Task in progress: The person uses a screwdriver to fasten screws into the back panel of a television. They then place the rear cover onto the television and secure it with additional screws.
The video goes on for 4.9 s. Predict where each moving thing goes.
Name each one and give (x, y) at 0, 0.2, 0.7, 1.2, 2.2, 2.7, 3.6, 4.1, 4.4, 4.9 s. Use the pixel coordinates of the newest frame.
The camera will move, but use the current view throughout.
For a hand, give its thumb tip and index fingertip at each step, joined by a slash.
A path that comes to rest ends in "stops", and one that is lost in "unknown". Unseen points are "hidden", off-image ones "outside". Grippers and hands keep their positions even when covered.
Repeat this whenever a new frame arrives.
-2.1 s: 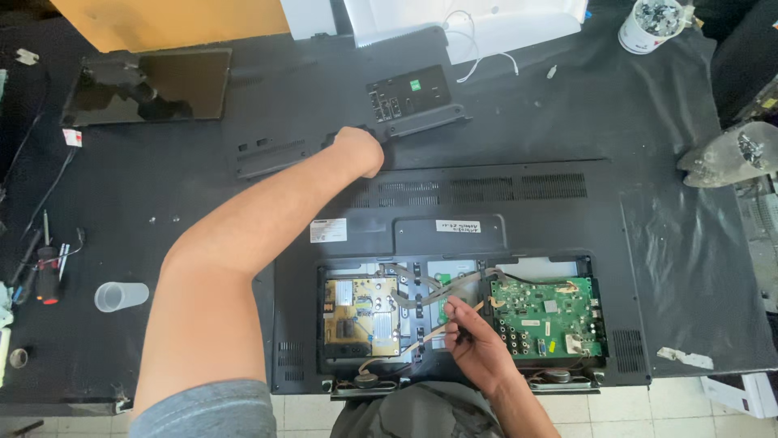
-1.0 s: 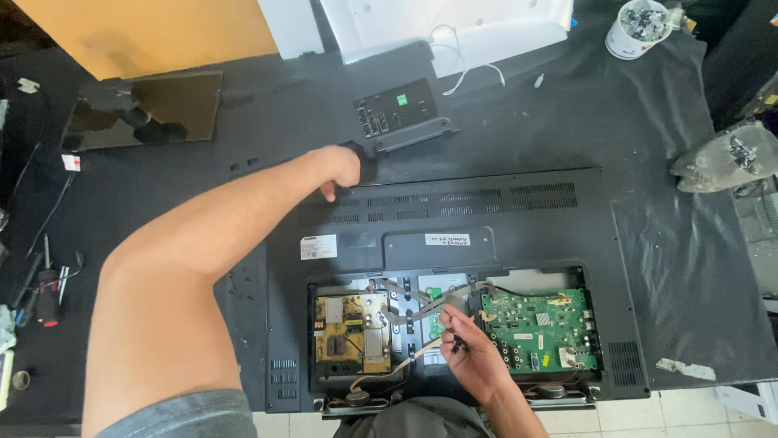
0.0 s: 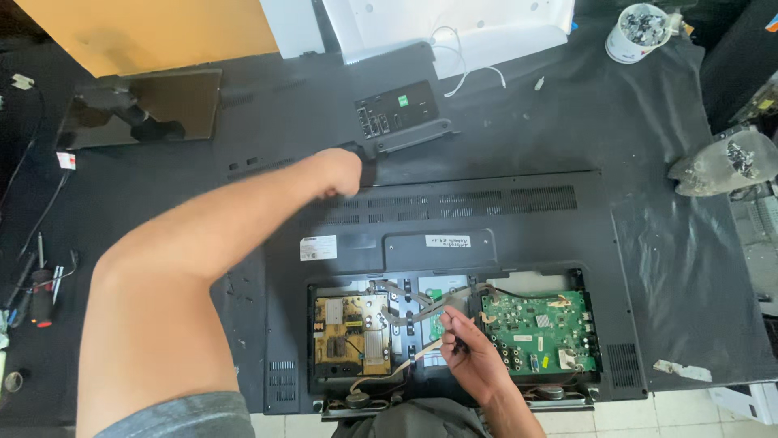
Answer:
blue and yellow screwdriver: hidden hidden hidden hidden (397, 235) (457, 326) (444, 312) (417, 198) (429, 158) (431, 150)
handful of small black screws: (459, 347) (459, 346) (460, 343) (458, 345) (490, 334) (530, 306) (506, 300) (493, 297) (514, 287) hidden
left hand: (342, 184)/(336, 196) (341, 188)/(330, 198) (340, 175)/(336, 190) (346, 186)/(337, 192) (393, 247)/(398, 224) (464, 334)/(456, 315) (451, 328)/(431, 303) (423, 187)/(402, 183) (442, 155)/(429, 150) (445, 152)/(430, 144)
right hand: (456, 323)/(446, 309) (456, 322)/(447, 308) (461, 320)/(450, 307) (455, 322)/(445, 307) (489, 301)/(477, 302) (515, 274)/(502, 275) (493, 280)/(486, 278) (498, 266)/(472, 265) (514, 267)/(501, 251) (482, 181)/(472, 184)

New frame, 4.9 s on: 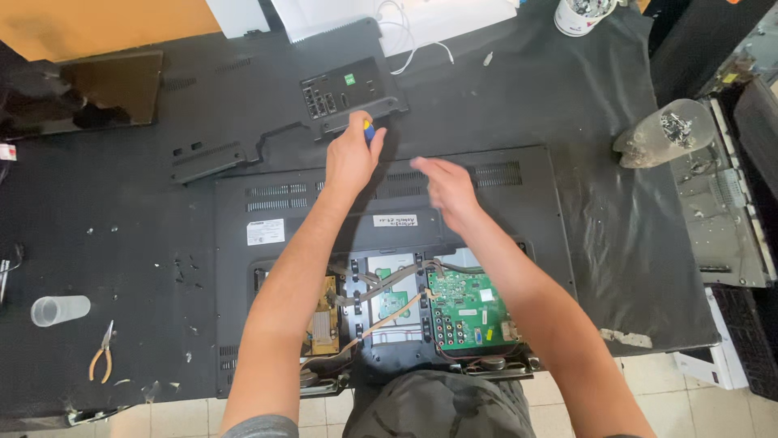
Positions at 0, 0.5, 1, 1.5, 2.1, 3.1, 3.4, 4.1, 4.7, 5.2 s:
blue and yellow screwdriver: (368, 130) hidden hidden hidden hidden (352, 143) (388, 221) (465, 217) (459, 141) (467, 127)
handful of small black screws: hidden hidden hidden hidden hidden (436, 198) (457, 232) (490, 235) (504, 230) hidden
left hand: (383, 132)/(367, 124) (389, 144)/(371, 148) (373, 144)/(363, 150) (379, 152)/(374, 156) (377, 138)/(371, 148) (347, 155)/(341, 131) (369, 198)/(379, 199) (453, 213)/(448, 206) (478, 140)/(459, 136) (484, 129)/(464, 125)
right hand: (420, 160)/(413, 164) (373, 160)/(382, 162) (371, 158)/(382, 167) (379, 159)/(392, 168) (375, 156)/(392, 168) (431, 186)/(425, 169) (462, 194)/(443, 200) (496, 196)/(473, 208) (504, 203)/(484, 202) (505, 156)/(496, 158)

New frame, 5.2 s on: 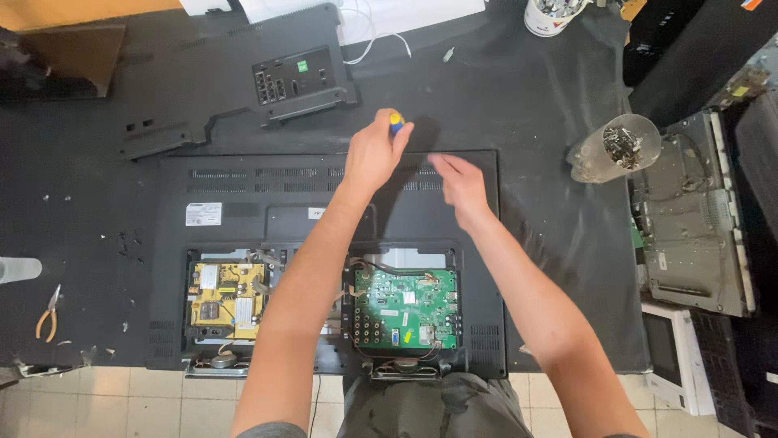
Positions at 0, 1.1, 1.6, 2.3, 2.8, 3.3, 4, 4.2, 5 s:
blue and yellow screwdriver: (396, 123) hidden hidden (393, 145) hidden hidden hidden (388, 152) hidden
left hand: (411, 127)/(395, 121) (419, 129)/(409, 137) (399, 128)/(396, 142) (401, 142)/(387, 153) (402, 139)/(397, 141) (403, 166)/(398, 172) (406, 150)/(396, 154) (400, 155)/(397, 157) (402, 159)/(395, 161)
right hand: (435, 156)/(431, 157) (411, 146)/(427, 162) (410, 150)/(421, 162) (408, 154)/(410, 150) (407, 152)/(410, 156) (410, 163)/(421, 173) (412, 157)/(424, 168) (409, 159)/(423, 169) (415, 157)/(426, 170)

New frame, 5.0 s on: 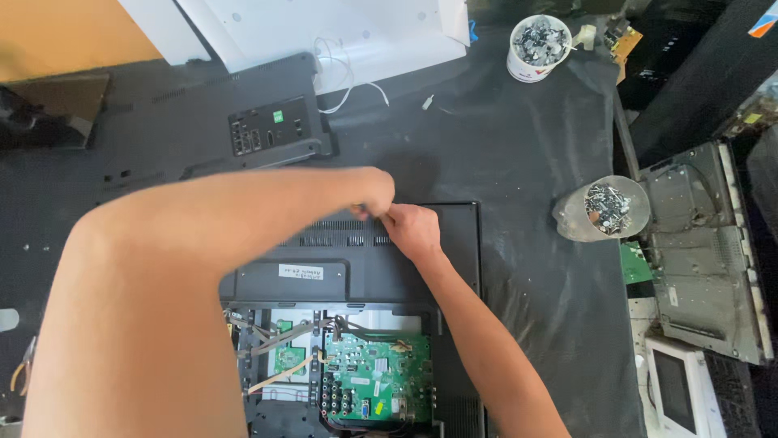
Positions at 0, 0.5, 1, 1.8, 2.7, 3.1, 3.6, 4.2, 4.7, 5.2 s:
blue and yellow screwdriver: hidden hidden hidden hidden (336, 303) (374, 299) (406, 260) (459, 192) (477, 186) hidden
left hand: (378, 213)/(372, 214) (374, 218)/(370, 212) (387, 209)/(380, 217) (373, 196)/(369, 203) (319, 298)/(312, 285) (359, 296)/(348, 285) (399, 256)/(387, 243) (476, 196)/(462, 187) (488, 195)/(478, 179) (485, 193)/(474, 192)
right hand: (390, 213)/(401, 229) (385, 218)/(397, 227) (393, 217)/(401, 228) (424, 221)/(422, 210) (419, 286)/(404, 285) (435, 283)/(417, 285) (454, 254)/(433, 265) (529, 222)/(488, 234) (472, 208)/(472, 200) (468, 201)/(479, 208)

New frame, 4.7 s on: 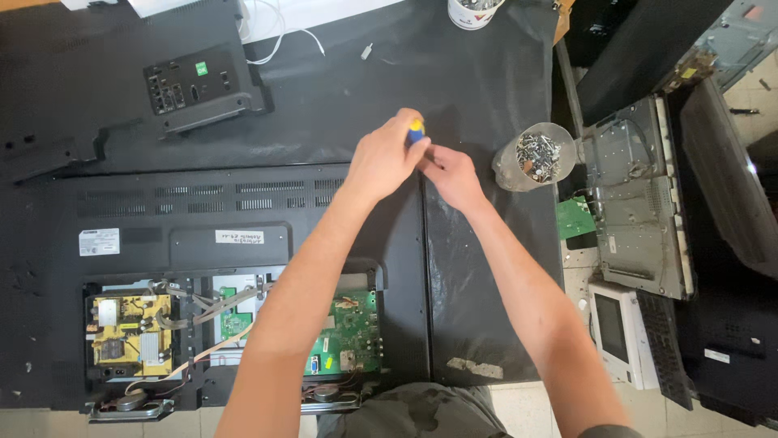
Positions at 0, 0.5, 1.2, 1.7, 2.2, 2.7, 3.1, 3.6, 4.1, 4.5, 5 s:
blue and yellow screwdriver: (416, 131) hidden hidden hidden (411, 148) (327, 296) (320, 325) (385, 258) (416, 230) (437, 224) hidden
handful of small black screws: hidden hidden hidden hidden (443, 204) (421, 286) (399, 319) (423, 335) hidden hidden hidden
left hand: (427, 141)/(417, 125) (425, 139)/(415, 140) (426, 146)/(419, 154) (413, 140)/(410, 153) (396, 151)/(407, 143) (305, 299)/(305, 278) (303, 326)/(307, 305) (398, 264)/(389, 246) (428, 240)/(419, 221) (438, 237)/(433, 218) (428, 229)/(417, 227)
right hand: (417, 158)/(417, 150) (414, 152)/(425, 159) (425, 158)/(440, 164) (420, 158)/(437, 163) (441, 188)/(437, 176) (420, 254)/(408, 249) (394, 287)/(386, 281) (437, 295)/(406, 305) (480, 284)/(460, 297) (422, 231)/(432, 237) (413, 240)/(434, 243)

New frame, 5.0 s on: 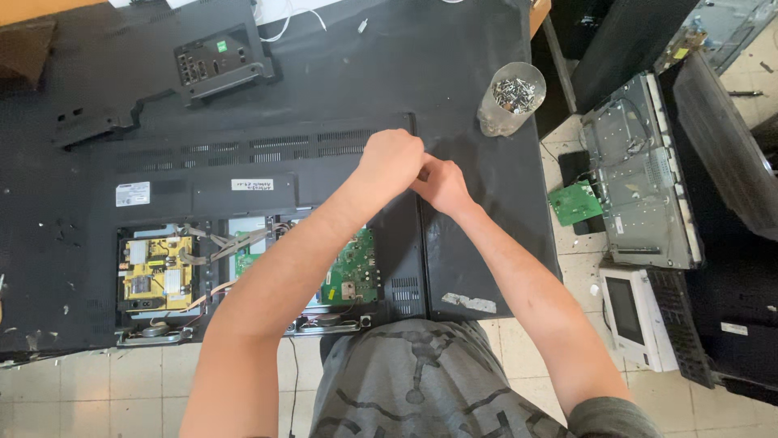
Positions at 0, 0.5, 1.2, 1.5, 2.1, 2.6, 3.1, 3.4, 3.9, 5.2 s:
blue and yellow screwdriver: hidden hidden hidden hidden hidden (401, 185) (321, 242) (322, 263) (353, 275) (388, 255)
left hand: (415, 163)/(405, 162) (423, 164)/(412, 173) (417, 165)/(409, 173) (424, 164)/(414, 175) (417, 163)/(410, 178) (396, 193)/(401, 175) (305, 253)/(301, 232) (307, 271)/(303, 252) (340, 277)/(342, 264) (402, 260)/(393, 246)
right hand: (405, 181)/(424, 184) (414, 181)/(430, 185) (415, 182)/(431, 185) (417, 180)/(433, 186) (412, 183)/(428, 185) (435, 214)/(437, 195) (447, 243)/(448, 246) (426, 269)/(424, 263) (418, 262)/(414, 263) (453, 250)/(434, 255)

